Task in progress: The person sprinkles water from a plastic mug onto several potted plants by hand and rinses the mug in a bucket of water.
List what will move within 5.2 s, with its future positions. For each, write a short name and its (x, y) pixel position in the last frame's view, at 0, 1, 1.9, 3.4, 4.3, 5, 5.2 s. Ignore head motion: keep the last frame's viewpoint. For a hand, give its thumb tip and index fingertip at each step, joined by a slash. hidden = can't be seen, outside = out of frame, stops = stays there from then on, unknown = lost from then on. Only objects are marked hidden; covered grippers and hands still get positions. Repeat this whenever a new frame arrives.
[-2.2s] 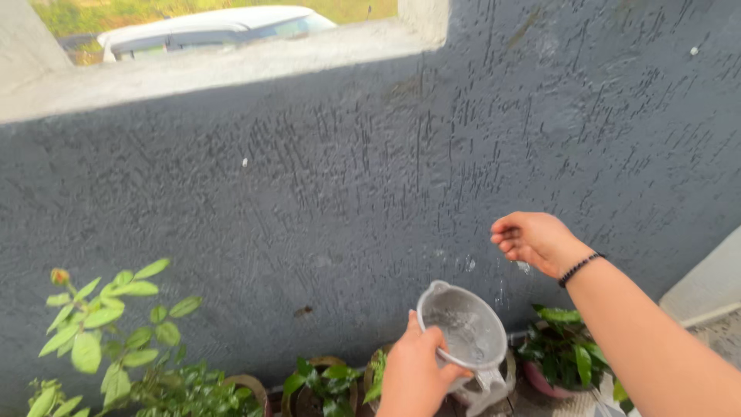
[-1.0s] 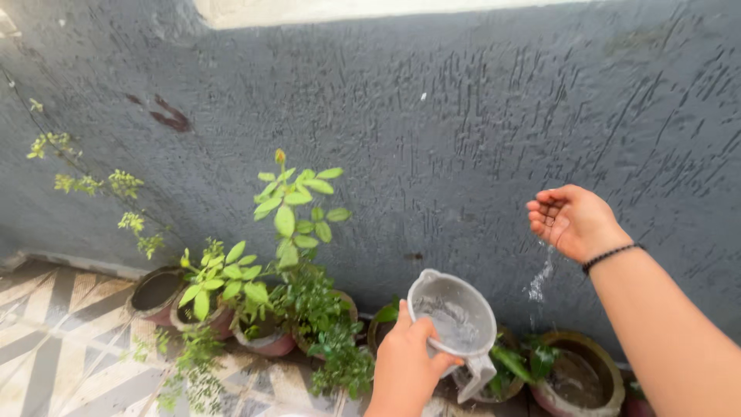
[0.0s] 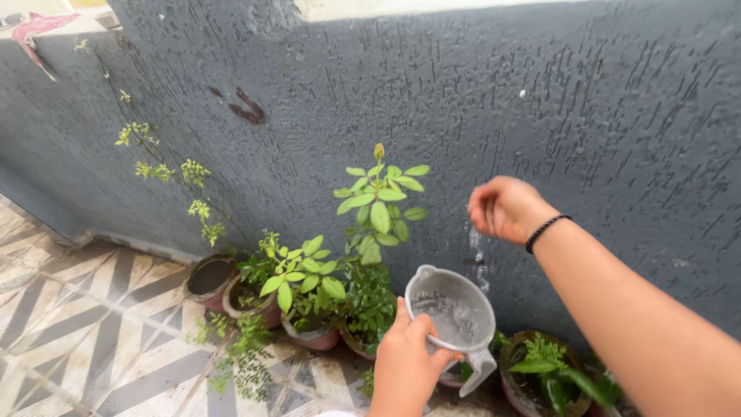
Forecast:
grey plastic mug: (450, 312) (445, 316) (551, 318) outside (706, 334) (565, 348) (580, 335)
left hand: (459, 355)/(430, 338) (463, 356)/(432, 338) (562, 366)/(527, 341) outside (726, 389)/(683, 358) (580, 393)/(545, 366) (596, 384)/(565, 363)
right hand: (476, 190)/(476, 204) (475, 220)/(479, 229) (634, 208)/(658, 219) outside (721, 247)/outside (529, 311)/(526, 329) (527, 350)/(523, 357)

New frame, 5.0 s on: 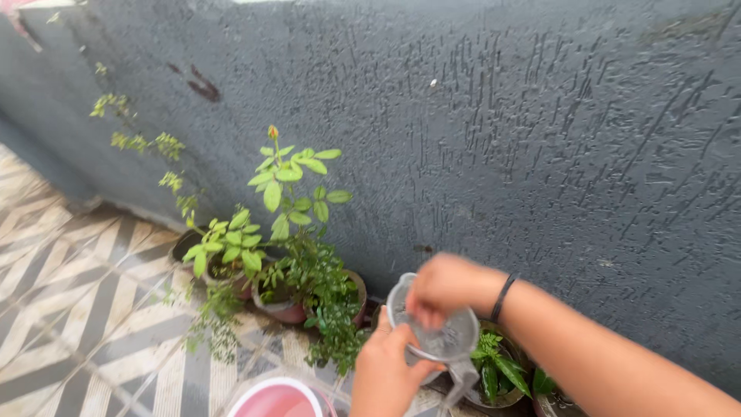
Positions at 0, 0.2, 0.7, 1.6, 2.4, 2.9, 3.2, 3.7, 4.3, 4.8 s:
grey plastic mug: (435, 326) (448, 315) (467, 303) (552, 371) outside outside outside (640, 405) (339, 313) (313, 310)
left hand: (439, 366)/(413, 339) (451, 359)/(427, 338) (460, 342)/(438, 318) (526, 409)/(512, 366) outside outside outside outside (327, 364)/(304, 336) (304, 355)/(286, 324)
right hand: (418, 291)/(416, 308) (423, 328)/(423, 335) (527, 233)/(524, 246) (538, 352)/(549, 360) outside outside outside outside/(565, 411) (262, 57)/(259, 69) (327, 305)/(330, 310)

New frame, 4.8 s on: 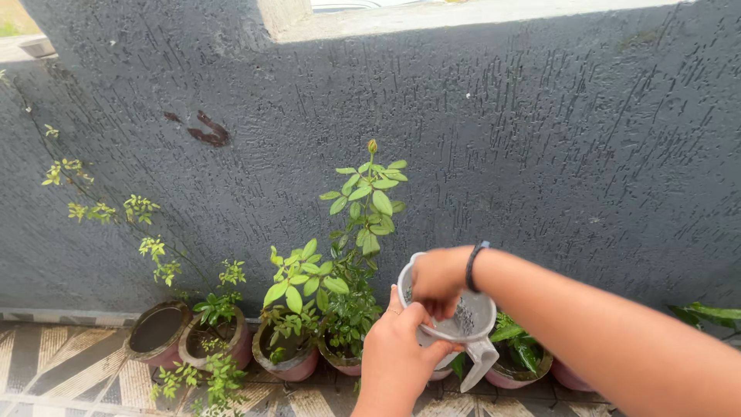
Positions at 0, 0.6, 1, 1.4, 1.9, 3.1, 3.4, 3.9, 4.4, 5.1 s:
grey plastic mug: (448, 305) (411, 335) (330, 336) (259, 322) (217, 273) (200, 279) (158, 255) (172, 267) (198, 265) (235, 328)
left hand: (460, 348)/(424, 328) (420, 383)/(385, 359) (329, 388)/(297, 360) (254, 364)/(232, 338) (221, 315)/(196, 291) (196, 309)/(182, 286) (154, 283)/(143, 265) (159, 304)/(151, 282) (186, 298)/(181, 272) (211, 367)/(219, 331)
right hand: (425, 310)/(427, 314) (388, 294)/(399, 297) (272, 150)/(266, 162) (281, 328)/(285, 333) (308, 115)/(306, 121) (234, 204)/(228, 213) (236, 241)/(234, 251) (229, 283)/(239, 277) (265, 123)/(254, 135) (256, 366)/(265, 348)

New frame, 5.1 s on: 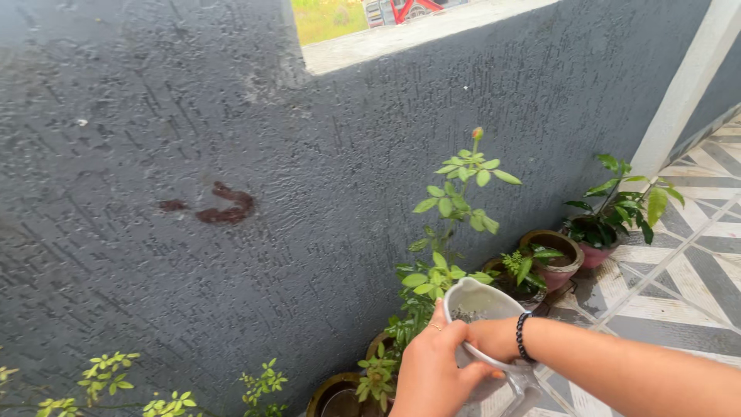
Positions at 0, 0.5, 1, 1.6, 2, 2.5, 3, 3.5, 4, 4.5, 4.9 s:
grey plastic mug: (486, 326) (499, 277) (470, 278) (407, 339) (355, 355) (384, 323) (395, 311) (440, 305) (453, 310) (457, 314) (419, 318)
left hand: (496, 375)/(470, 343) (511, 319)/(478, 302) (493, 308)/(463, 301) (437, 365)/(402, 362) (381, 387)/(344, 379) (394, 368)/(363, 351) (401, 352)/(375, 338) (452, 357)/(423, 341) (468, 349)/(437, 341) (474, 354)/(442, 340) (439, 357)/(407, 352)
right hand: (468, 377)/(452, 361) (468, 117)/(467, 131) (452, 280)/(451, 289) (375, 223)/(385, 235) (330, 253)/(328, 270) (378, 335)/(385, 340) (462, 76)/(453, 89) (424, 341)/(425, 336) (477, 138)/(489, 144) (434, 323)/(429, 324) (395, 264)/(401, 271)

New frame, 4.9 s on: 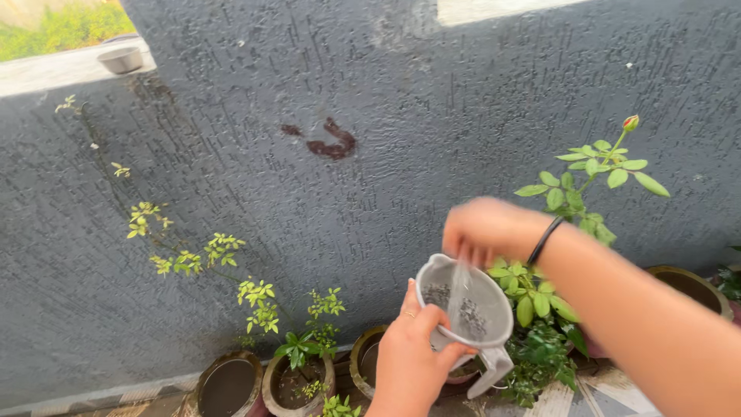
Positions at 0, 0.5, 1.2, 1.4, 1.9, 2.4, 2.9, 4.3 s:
grey plastic mug: (464, 305) (377, 309) (131, 319) (75, 313) (95, 320) (159, 327) (186, 330) (192, 384)
left hand: (471, 350)/(440, 331) (382, 355)/(354, 335) (134, 365)/(104, 352) (77, 356)/(52, 344) (101, 361)/(71, 348) (167, 366)/(136, 358) (200, 363)/(169, 358) outside/(167, 416)
right hand: (462, 246)/(466, 255) (386, 212)/(385, 227) (88, 221)/(93, 230) outside (96, 294)/(108, 303) (168, 296)/(184, 286) (215, 261)/(215, 275) (200, 411)/(205, 411)

